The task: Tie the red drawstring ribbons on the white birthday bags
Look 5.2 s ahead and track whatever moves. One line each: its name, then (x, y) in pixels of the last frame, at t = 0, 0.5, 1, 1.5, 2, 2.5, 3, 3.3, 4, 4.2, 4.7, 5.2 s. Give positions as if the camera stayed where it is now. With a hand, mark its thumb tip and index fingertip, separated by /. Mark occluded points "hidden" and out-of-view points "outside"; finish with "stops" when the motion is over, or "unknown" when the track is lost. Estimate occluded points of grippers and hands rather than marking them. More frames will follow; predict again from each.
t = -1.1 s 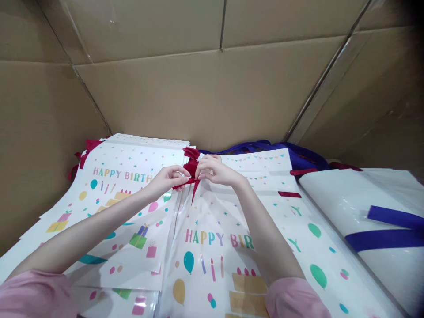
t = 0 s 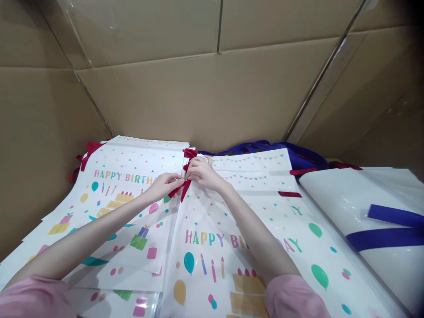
white Happy Birthday bag: (235, 253) (236, 254) (236, 254) (236, 254) (236, 255) (238, 262) (241, 276) (243, 282) (241, 282) (240, 280) (239, 278) (237, 275)
red drawstring ribbon: (185, 185) (187, 187) (193, 187) (187, 190) (182, 184) (172, 186) (172, 189) (173, 190) stops
left hand: (186, 180)/(184, 187) (188, 185)/(185, 186) (191, 186)/(189, 189) (183, 193)/(192, 189) (186, 187)/(187, 189) (179, 189)/(177, 190) (179, 190)/(178, 190) (180, 192)/(178, 192) (177, 193)/(177, 192) stops
right hand: (190, 176)/(187, 181) (192, 182)/(189, 184) (198, 183)/(195, 184) (196, 180)/(190, 183) (190, 177)/(185, 175) (226, 231)/(221, 200) (231, 251)/(226, 212) (232, 256)/(228, 216) (234, 252)/(232, 217) (263, 230)/(262, 215) (289, 221)/(293, 208) (287, 214)/(290, 209)

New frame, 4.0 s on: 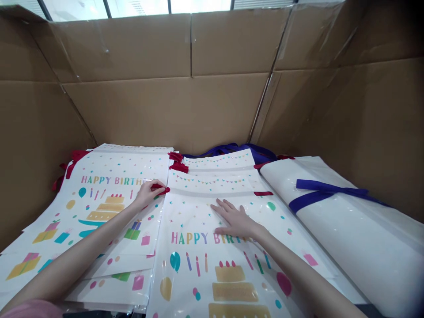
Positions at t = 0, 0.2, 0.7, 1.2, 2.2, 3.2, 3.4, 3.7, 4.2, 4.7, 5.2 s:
red drawstring ribbon: (162, 188) (162, 189) (162, 190) (162, 190) (163, 190) (162, 190) (162, 191) (161, 191) (159, 195) stops
right hand: (215, 230)/(213, 205) (236, 211)/(236, 200) (254, 202)/(257, 193) (253, 198)/(255, 194) (253, 178)/(258, 185) (257, 191)/(254, 192) stops

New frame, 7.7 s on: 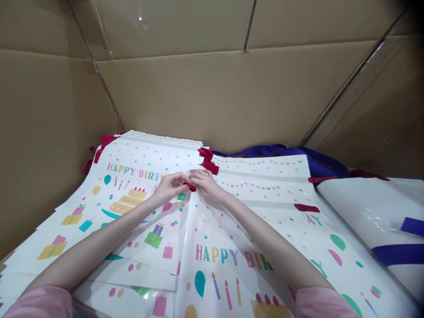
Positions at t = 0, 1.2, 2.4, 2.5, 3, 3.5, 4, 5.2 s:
red drawstring ribbon: (190, 187) (188, 190) (186, 189) (186, 189) (186, 188) (187, 188) (206, 198) (217, 204)
left hand: (191, 187)/(190, 184) (189, 188)/(181, 191) (191, 190)/(187, 184) (190, 190)/(187, 184) (190, 188)/(186, 186) (191, 188)/(186, 185) (199, 208)/(207, 210) (209, 217)/(218, 222)
right hand: (198, 184)/(188, 189) (193, 182)/(191, 189) (191, 183)/(189, 189) (190, 183)/(189, 189) (192, 183)/(189, 189) (195, 185)/(189, 189) (209, 188)/(208, 195) (215, 191)/(217, 198)

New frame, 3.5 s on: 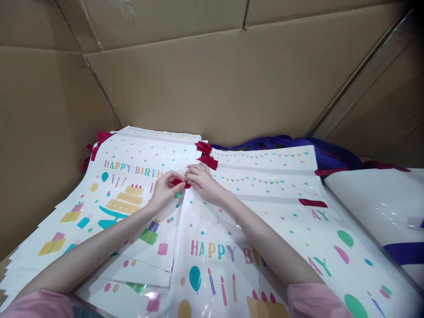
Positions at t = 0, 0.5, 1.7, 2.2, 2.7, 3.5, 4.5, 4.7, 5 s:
white Happy Birthday bag: (246, 263) (246, 263) (246, 263) (246, 264) (248, 263) (247, 263) (248, 264) (247, 263) (240, 253)
red drawstring ribbon: (183, 184) (201, 194) (211, 201) (206, 196) (196, 184) (197, 186) (203, 198) (195, 193) (189, 193)
left hand: (186, 184)/(182, 181) (194, 204)/(202, 207) (202, 215)/(211, 220) (201, 197)/(206, 191) (203, 187)/(201, 189) (201, 190)/(200, 193) (201, 199)/(207, 200) (199, 194)/(201, 196) (193, 192)/(195, 194)
right hand: (191, 180)/(185, 185) (205, 184)/(203, 191) (209, 187)/(212, 194) (208, 183)/(209, 190) (208, 176)/(204, 182) (208, 179)/(208, 187) (208, 187)/(208, 194) (205, 186)/(205, 192) (200, 184)/(198, 190)

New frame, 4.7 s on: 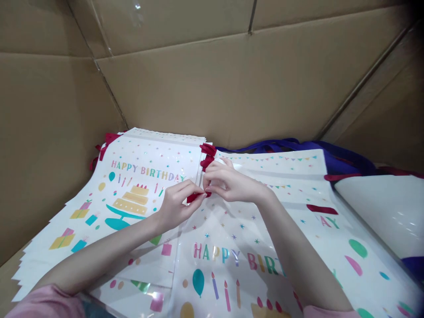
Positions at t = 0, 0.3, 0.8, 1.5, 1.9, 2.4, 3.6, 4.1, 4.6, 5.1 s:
white Happy Birthday bag: (252, 268) (244, 257) (245, 256) (248, 264) (248, 264) (248, 264) (248, 267) (249, 266) (249, 266) (251, 273)
red drawstring ribbon: (199, 195) (194, 195) (193, 193) (191, 188) (194, 190) (192, 187) (195, 196) (191, 196) (189, 200) (190, 200)
left hand: (203, 196)/(206, 198) (197, 194)/(199, 195) (196, 191)/(195, 195) (186, 179)/(192, 188) (191, 191)/(195, 192) (195, 193)/(194, 192) (194, 197)/(191, 197) (195, 186)/(189, 191) (192, 189)/(187, 194) (192, 189)/(191, 188)
right hand: (210, 188)/(209, 194) (204, 186)/(202, 192) (201, 186)/(199, 190) (204, 181)/(198, 187) (205, 182)/(200, 189) (198, 190)/(201, 190) (199, 192)/(195, 196) (195, 196)/(194, 201) (193, 198)/(192, 202) (188, 195)/(190, 200)

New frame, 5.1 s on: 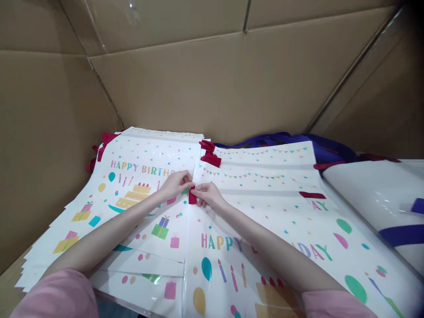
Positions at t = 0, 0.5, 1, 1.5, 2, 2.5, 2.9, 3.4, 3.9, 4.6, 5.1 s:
left hand: (195, 184)/(193, 183) (194, 186)/(193, 189) (193, 189)/(194, 192) (190, 191)/(187, 190) (190, 186)/(190, 188) (191, 187)/(188, 192) (193, 188)/(191, 192) (194, 186)/(191, 189) (191, 194)/(196, 196) (188, 188)/(199, 186) (198, 183)/(195, 175)
right hand: (191, 190)/(193, 195) (189, 199)/(196, 197) (190, 204)/(198, 200) (191, 206)/(199, 200) (195, 202)/(199, 201) (198, 195)/(203, 199) (196, 190)/(200, 197) (192, 189)/(196, 194) (195, 190)/(197, 196) (192, 195)/(198, 199) (194, 193)/(197, 201)

